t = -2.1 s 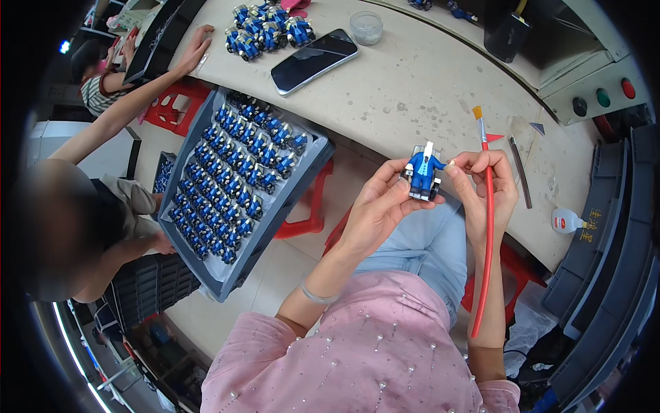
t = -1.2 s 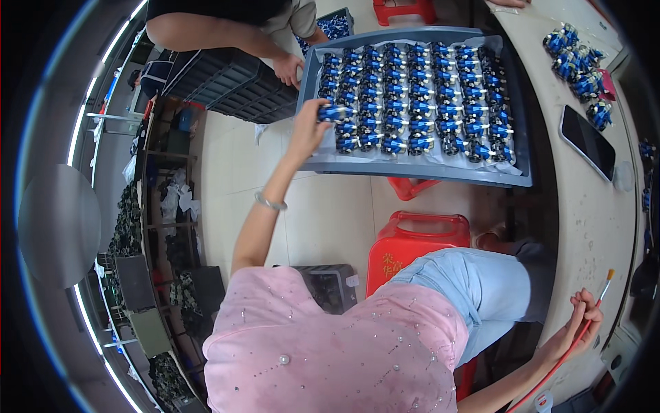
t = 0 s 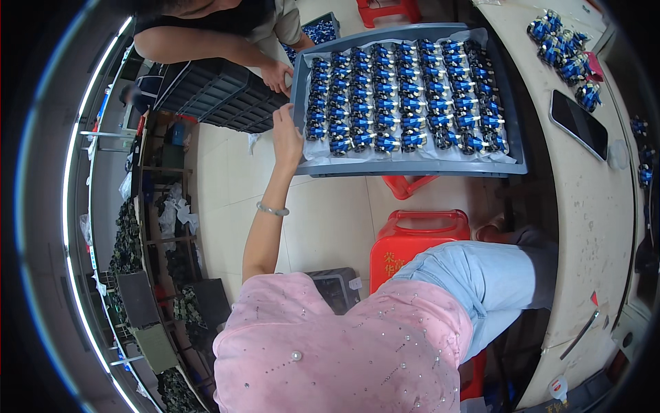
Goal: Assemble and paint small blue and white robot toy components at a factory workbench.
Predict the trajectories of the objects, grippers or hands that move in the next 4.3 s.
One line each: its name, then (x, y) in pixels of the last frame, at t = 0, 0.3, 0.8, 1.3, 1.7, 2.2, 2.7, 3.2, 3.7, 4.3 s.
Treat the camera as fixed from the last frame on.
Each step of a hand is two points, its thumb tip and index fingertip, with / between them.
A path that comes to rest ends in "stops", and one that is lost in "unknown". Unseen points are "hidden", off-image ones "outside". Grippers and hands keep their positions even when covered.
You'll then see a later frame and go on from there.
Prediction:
red-handled paintbrush: hidden hidden hidden hidden hidden hidden (522, 384) (578, 344) (563, 355) (538, 337)
blue and white wheeled toy figure: hidden hidden hidden hidden hidden hidden (526, 326) (527, 256) (533, 264) (540, 273)
left hand: (294, 129)/(293, 107) (405, 159)/(411, 143) (489, 255)/(502, 246) (500, 258)/(514, 252) (498, 256)/(510, 248) (508, 271)/(522, 262) (526, 317)/(548, 301) (529, 276)/(544, 239) (532, 297)/(546, 253) (533, 312)/(550, 250)
right hand: (579, 390)/(598, 386) (564, 399)/(585, 394) (553, 387)/(578, 375) (534, 388)/(559, 373) (528, 381)/(552, 361) (522, 373)/(547, 347) (516, 351)/(544, 325) (594, 338)/(582, 299) (546, 310)/(551, 299) (546, 299)/(554, 290)

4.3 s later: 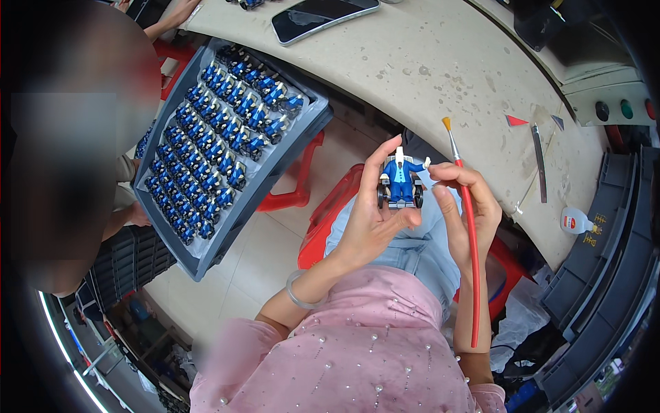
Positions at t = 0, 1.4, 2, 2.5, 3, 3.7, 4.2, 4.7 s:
red-handled paintbrush: (472, 229) (475, 233) (472, 234) (468, 234) (465, 233) (464, 243) (479, 252) (476, 251)
blue and white wheeled toy figure: (400, 177) (203, 133) (207, 136) (209, 135) (207, 133) (218, 51) (241, 23) (229, 18)
left hand: (430, 220)/(394, 143) (222, 167)/(177, 113) (228, 169)/(189, 117) (230, 167)/(188, 116) (225, 159)/(188, 113) (228, 70)/(198, 32) (248, 39)/(221, 1) (238, 33)/outside

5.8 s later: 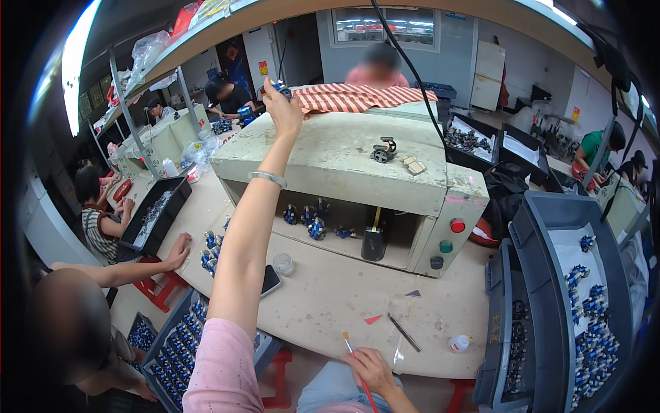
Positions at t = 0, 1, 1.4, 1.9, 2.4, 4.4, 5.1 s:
blue and white wheeled toy figure: (278, 91) (272, 92) (273, 92) (274, 92) (272, 90) (287, 278) (270, 310)

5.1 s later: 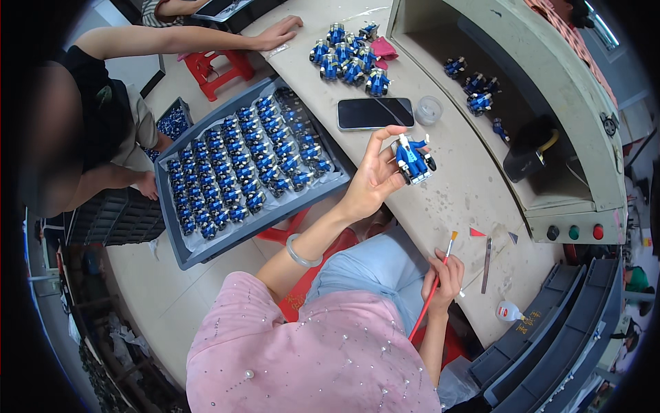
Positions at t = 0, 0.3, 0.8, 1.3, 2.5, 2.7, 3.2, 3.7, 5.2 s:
red-handled paintbrush: (433, 289) (432, 289) (443, 280) (446, 203) (454, 189) stops
blue and white wheeled toy figure: (412, 159) (403, 159) (406, 157) (415, 160) (437, 184) (436, 187) (439, 187) (537, 202) (359, 266)
left hand: (412, 177)/(403, 128) (402, 176)/(392, 130) (406, 172)/(397, 126) (416, 178)/(406, 131) (429, 188)/(439, 162) (430, 196)/(436, 166) (431, 200)/(442, 169) (484, 231)/(540, 191) (352, 275)/(365, 228)
right hand: (437, 269)/(435, 260) (437, 270)/(435, 260) (449, 250)/(449, 241) (465, 193)/(468, 172) (446, 195)/(456, 182) (445, 197)/(451, 188) (448, 196)/(456, 187) (602, 295)/(636, 229) (368, 278)/(374, 266)

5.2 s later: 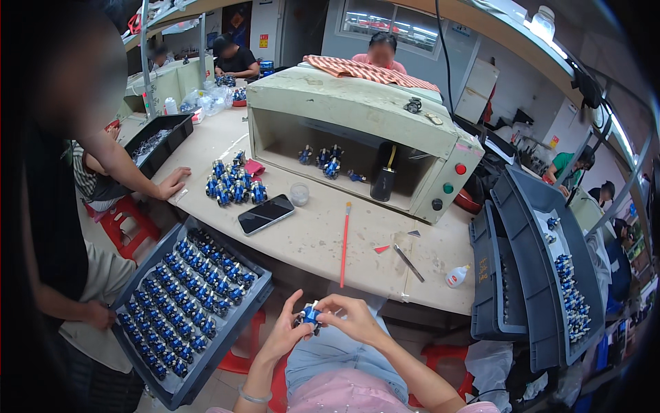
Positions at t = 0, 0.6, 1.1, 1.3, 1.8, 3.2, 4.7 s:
blue and white wheeled toy figure: (309, 317) (320, 295) (308, 274) (309, 272) (304, 278) (304, 273) (286, 267)
left hand: (309, 328)/(298, 292) (327, 311)/(317, 274) (322, 287)/(310, 255) (325, 284)/(314, 251) (320, 294)/(307, 260) (303, 286)/(301, 261) (287, 285)/(286, 259)
right hand: (320, 318)/(319, 309) (333, 294)/(335, 286) (325, 267)/(318, 254) (322, 260)/(314, 250) (317, 267)/(307, 260) (320, 285)/(321, 262) (308, 279)/(305, 274)

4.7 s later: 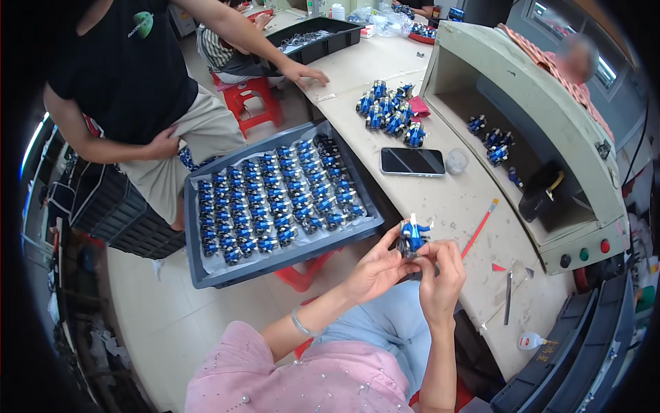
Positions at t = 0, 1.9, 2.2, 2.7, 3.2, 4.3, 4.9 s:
blue and white wheeled toy figure: (414, 236) (242, 79) (234, 104) (338, 67) stops
blue and white wheeled toy figure: hidden hidden hidden (603, 381) (617, 345) (493, 284) (491, 285)
left hand: (401, 254)/(413, 223) (254, 81)/(274, 64) (237, 101)/(253, 85) (282, 88)/(300, 85) (493, 230)/(507, 222) (488, 288)/(490, 277) (486, 290)/(490, 272)
right hand: (423, 258)/(425, 253) (603, 347)/(610, 339) (598, 364)/(597, 364) unknown

